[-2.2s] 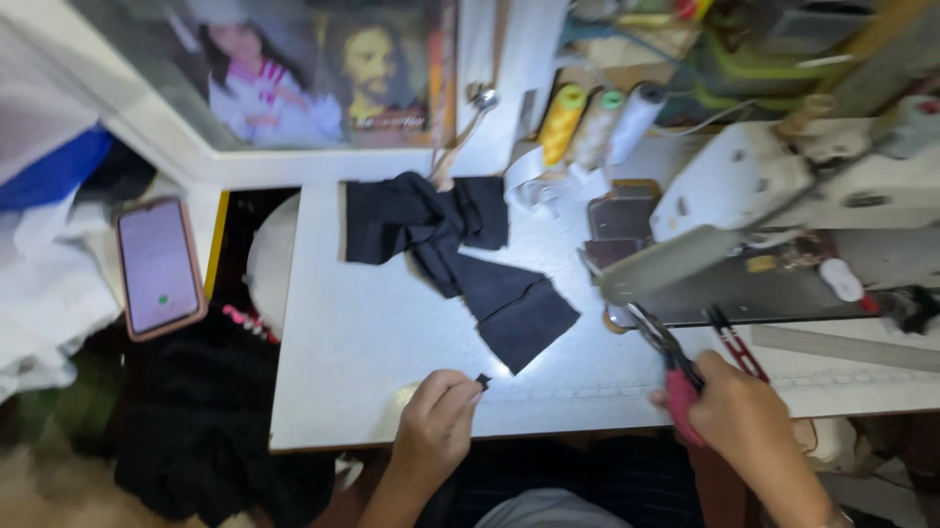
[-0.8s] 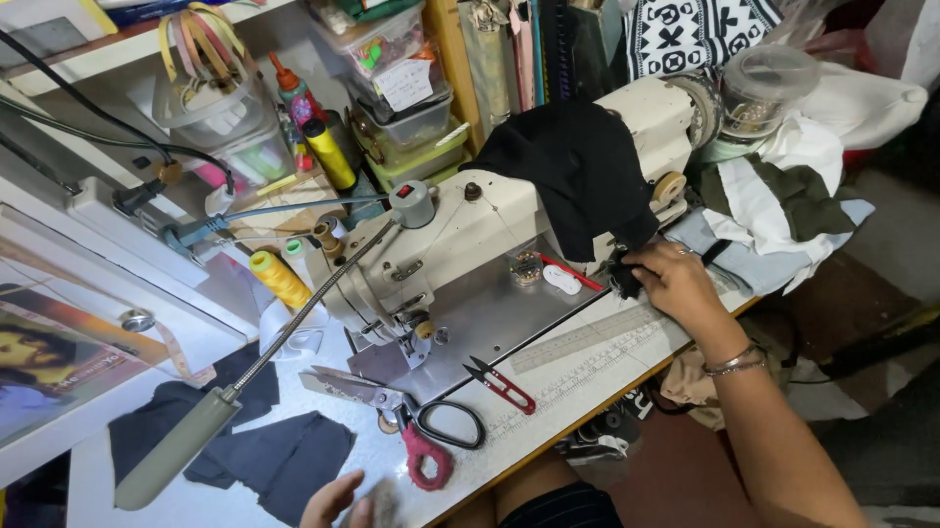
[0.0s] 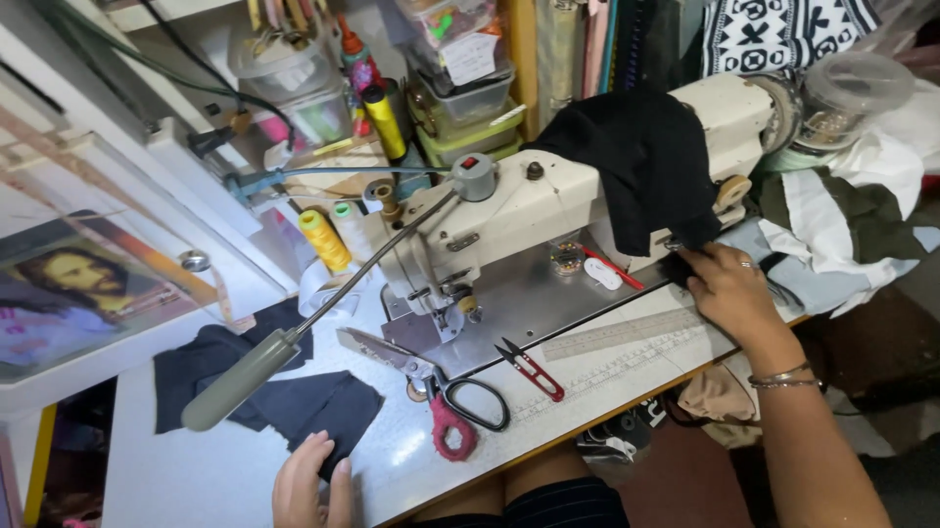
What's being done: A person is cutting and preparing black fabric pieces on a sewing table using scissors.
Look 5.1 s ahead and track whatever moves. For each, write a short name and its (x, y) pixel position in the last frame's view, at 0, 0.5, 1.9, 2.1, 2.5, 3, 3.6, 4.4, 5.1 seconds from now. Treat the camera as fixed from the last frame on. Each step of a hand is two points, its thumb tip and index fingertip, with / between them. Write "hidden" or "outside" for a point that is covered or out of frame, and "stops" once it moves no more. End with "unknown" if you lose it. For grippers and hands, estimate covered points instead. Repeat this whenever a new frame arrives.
large scissors with pink and black handles: (430, 378) (430, 378) (430, 378) (430, 378) (430, 378) (430, 378) (412, 373) (592, 325) (575, 321)
small black fabric scrap: (676, 267) (669, 287) stops
small white oval piece: (602, 273) (602, 273) (664, 282) (676, 267) stops
left hand: (343, 459)/(335, 442) (323, 465)/(311, 451) (328, 457)/(317, 447) (327, 456)/(317, 448) (317, 466)/(310, 452) (336, 494)/(332, 464) (225, 465)/(218, 445) (235, 460)/(230, 438) (246, 456)/(229, 430)
right hand: (694, 279)/(688, 253) (654, 276)/(661, 262) (676, 287)/(680, 290) (691, 270)/(692, 266) (700, 271)/(715, 246) (447, 415)/(447, 376) (412, 398)/(397, 364) (581, 360)/(583, 313) (465, 438)/(448, 393)

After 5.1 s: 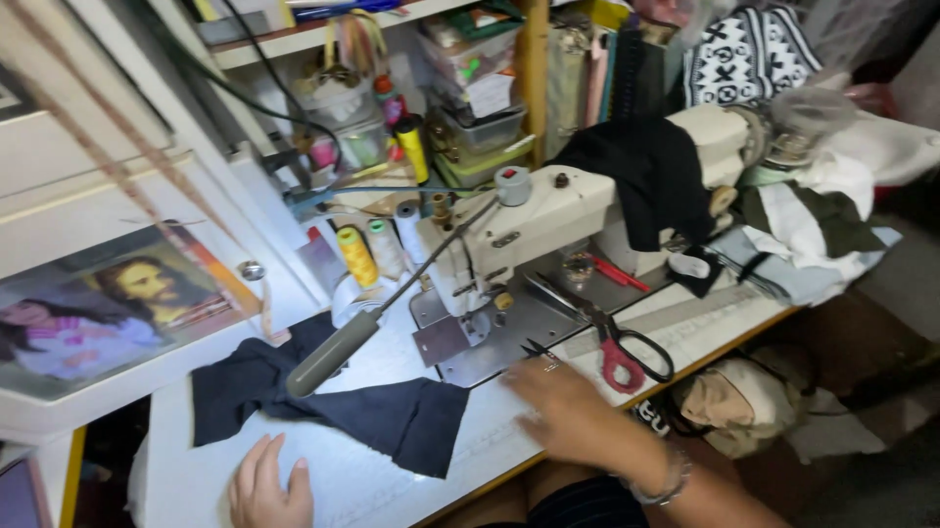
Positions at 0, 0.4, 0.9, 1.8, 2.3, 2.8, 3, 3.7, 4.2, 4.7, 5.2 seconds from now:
long black fabric strip: (345, 409) (360, 424) (460, 436) (382, 455) (356, 465) (384, 463) (338, 512) (307, 518) (272, 513) (340, 496) (283, 498)
long black fabric strip: (308, 337) (308, 337) (308, 337) (308, 337) (308, 337) (308, 337) (308, 337) (287, 443) (294, 449) (330, 433) (274, 441)
left hand: (299, 459)/(282, 435) (310, 449)/(288, 398) (297, 468)/(302, 434) (196, 494)/(194, 499) (211, 519)/(185, 522) outside outside outside outside outside outside
right hand: (519, 420)/(499, 379) (471, 482)/(468, 488) (625, 419)/(616, 402) (502, 358)/(494, 354) (466, 399)/(481, 389) (489, 358)/(480, 349) (440, 394)/(433, 390) (323, 399)/(326, 383) (386, 348)/(395, 331) (460, 365)/(460, 361) (403, 365)/(389, 352)

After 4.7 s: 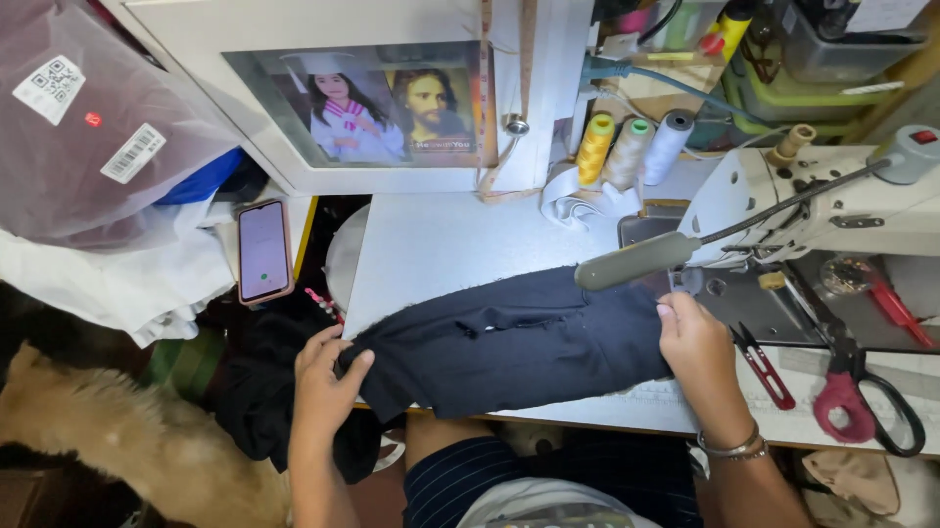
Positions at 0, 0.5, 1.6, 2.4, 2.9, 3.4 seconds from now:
long black fabric strip: (507, 367) (464, 342) (439, 334) (427, 352) (454, 341) (481, 338)
long black fabric strip: (499, 304) (456, 287) (440, 311) (428, 331) (454, 317) (483, 324)
left hand: (360, 356)/(358, 353) (293, 353)/(310, 349) (291, 389)/(285, 395) (272, 407)/(269, 409) (393, 336)/(388, 315) (508, 300)/(494, 262)
right hand: (663, 311)/(661, 306) (601, 281)/(594, 262) (574, 250)/(561, 242) (551, 267)/(562, 264) (532, 281)/(535, 257) (522, 296)/(520, 263)

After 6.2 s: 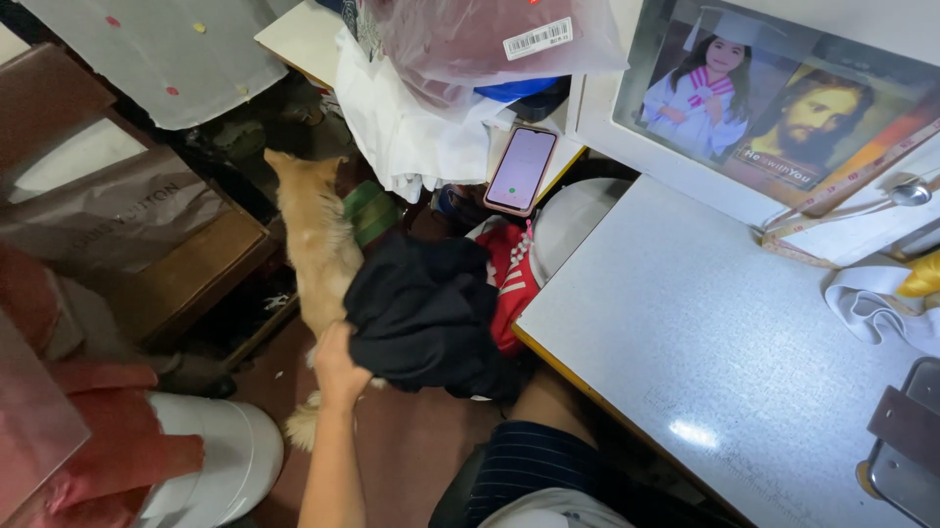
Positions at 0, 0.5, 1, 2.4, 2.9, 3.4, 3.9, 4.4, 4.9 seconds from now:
large black garment: (426, 315) (439, 398) (799, 427) hidden (760, 492) (878, 523) (747, 504) (874, 524) (833, 523)
left hand: (364, 354)/(362, 332) (453, 334)/(424, 317) (654, 338)/(638, 306) (734, 408)/(723, 325) (609, 215)/(609, 208) (660, 353)/(686, 297) (649, 296)/(637, 291) (486, 168)/(482, 169) (625, 356)/(615, 346)

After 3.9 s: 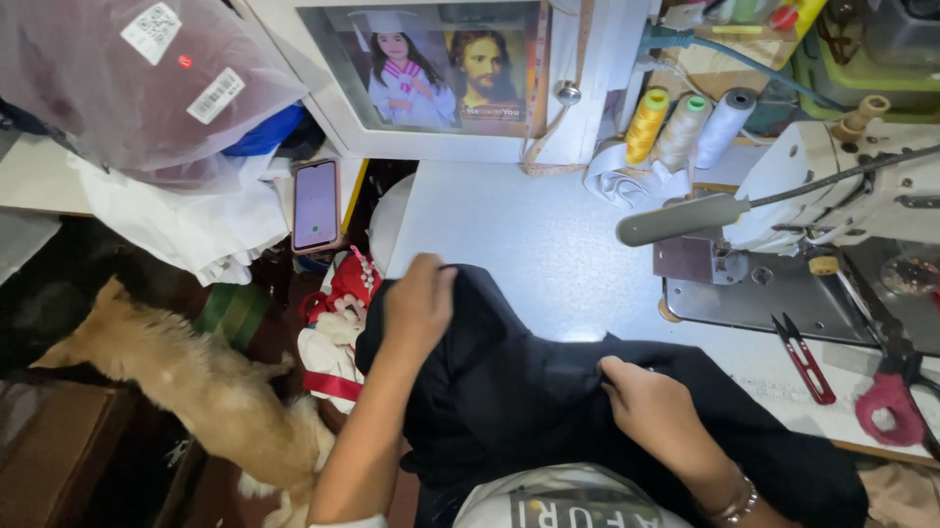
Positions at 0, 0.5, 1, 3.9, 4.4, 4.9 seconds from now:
large black garment: (558, 403) (563, 377) (600, 387) (630, 411) (663, 423) (625, 478)
left hand: (450, 271)/(441, 272) (210, 244)/(205, 248) (467, 329)/(456, 325) (527, 336)/(496, 289) (540, 458)/(536, 442) (552, 469)/(528, 400)
right hand: (607, 386)/(614, 389) (881, 325)/(886, 308) (864, 380)/(873, 353) unknown

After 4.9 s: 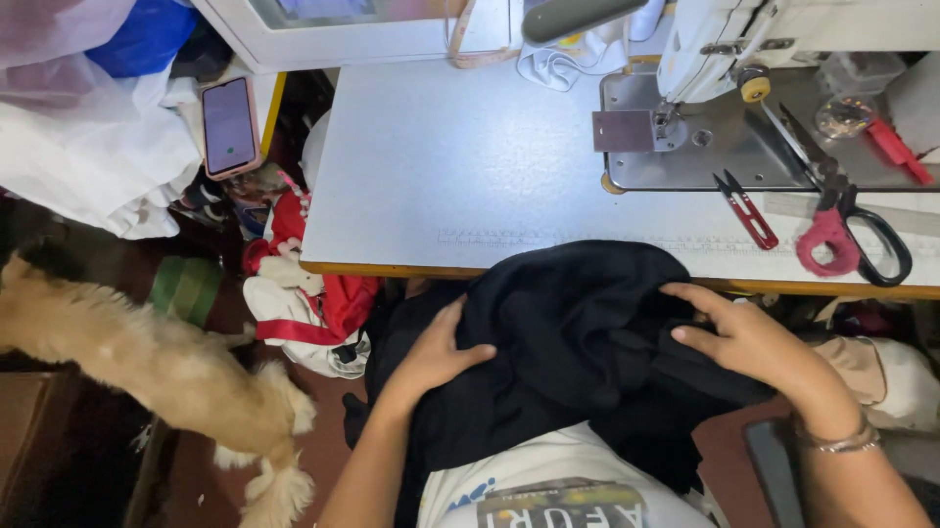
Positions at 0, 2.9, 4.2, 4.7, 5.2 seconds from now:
large black garment: (566, 345) (579, 358) (643, 366) (567, 371) (571, 357)
left hand: (494, 348)/(469, 291) (454, 381)/(445, 374) (585, 386)/(577, 389) (427, 369)/(434, 337) (537, 378)/(544, 320)
right hand: (677, 334)/(660, 288) (870, 345)/(865, 317) (874, 370)/(869, 351) (928, 382)/(926, 355) (670, 401)/(681, 341)

